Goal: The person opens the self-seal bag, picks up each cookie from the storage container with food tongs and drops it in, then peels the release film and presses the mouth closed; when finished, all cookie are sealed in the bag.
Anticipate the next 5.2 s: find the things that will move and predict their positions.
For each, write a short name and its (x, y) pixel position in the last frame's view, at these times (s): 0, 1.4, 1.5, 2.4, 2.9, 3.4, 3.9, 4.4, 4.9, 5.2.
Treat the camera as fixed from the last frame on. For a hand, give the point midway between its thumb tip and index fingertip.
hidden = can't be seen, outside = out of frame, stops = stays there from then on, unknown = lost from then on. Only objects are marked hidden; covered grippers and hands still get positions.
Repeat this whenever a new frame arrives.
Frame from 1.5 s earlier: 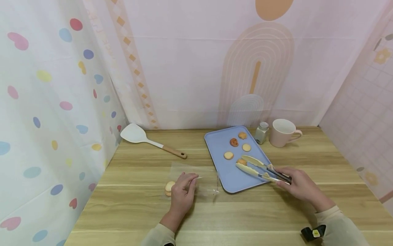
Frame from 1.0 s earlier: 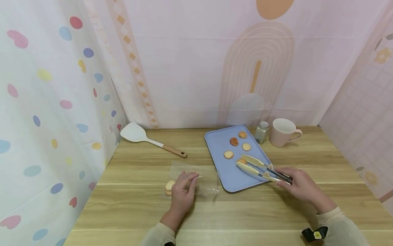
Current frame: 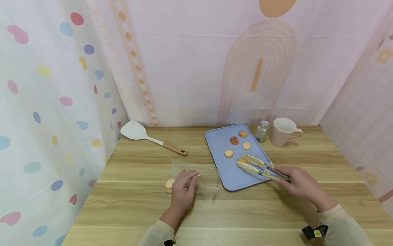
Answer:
food tongs with cream tips: (262, 169) (240, 188) (234, 188) (211, 183) (217, 187) (213, 184) (207, 182) stops
golden-brown cookie: (242, 160) (215, 182) (210, 181) hidden hidden hidden hidden hidden hidden (176, 177)
right hand: (265, 173) (244, 191) (238, 190) (214, 185) (223, 190) (218, 188) (210, 186) (207, 186) (209, 187) (206, 186)

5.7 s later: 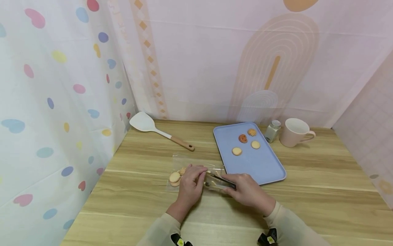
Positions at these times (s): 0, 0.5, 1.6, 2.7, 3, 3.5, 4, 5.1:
food tongs with cream tips: (211, 179) (211, 178) (212, 177) (263, 170) (261, 165) (258, 162) stops
right hand: (212, 182) (212, 182) (213, 180) (265, 174) (263, 169) (258, 166) stops

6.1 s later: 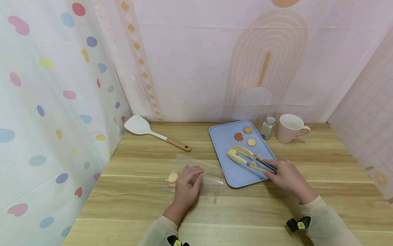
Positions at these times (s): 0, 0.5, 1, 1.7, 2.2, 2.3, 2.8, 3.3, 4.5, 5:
food tongs with cream tips: (252, 160) (257, 167) (257, 179) (240, 187) (220, 182) (217, 181) (210, 178) stops
pale round cookie: (233, 152) (234, 157) (229, 167) (213, 179) hidden hidden hidden hidden (181, 170) (181, 170)
right hand: (252, 166) (259, 172) (260, 186) (243, 190) (225, 184) (222, 183) (213, 179) (209, 180) (211, 182) (212, 181)

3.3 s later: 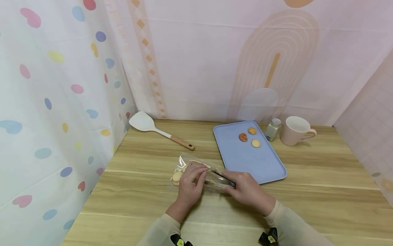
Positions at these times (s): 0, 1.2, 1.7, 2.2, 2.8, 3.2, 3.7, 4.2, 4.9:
food tongs with cream tips: (212, 178) (214, 179) (214, 179) (213, 178) (220, 181) (248, 184) (265, 159) (258, 146) (255, 148)
right hand: (212, 180) (215, 182) (216, 181) (214, 181) (224, 185) (250, 188) (267, 166) (257, 152) (256, 153)

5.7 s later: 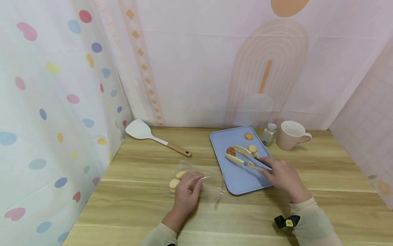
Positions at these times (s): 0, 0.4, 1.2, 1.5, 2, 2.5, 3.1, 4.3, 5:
food tongs with cream tips: (249, 160) (249, 158) (252, 158) (251, 159) (250, 160) (252, 161) (251, 161) (260, 181) (244, 193)
reddish-brown round cookie: (231, 151) (231, 150) (235, 149) (233, 149) (232, 151) (233, 153) (233, 153) (234, 169) (219, 184)
right hand: (249, 164) (249, 162) (253, 163) (252, 164) (253, 166) (255, 168) (253, 170) (271, 195) (254, 203)

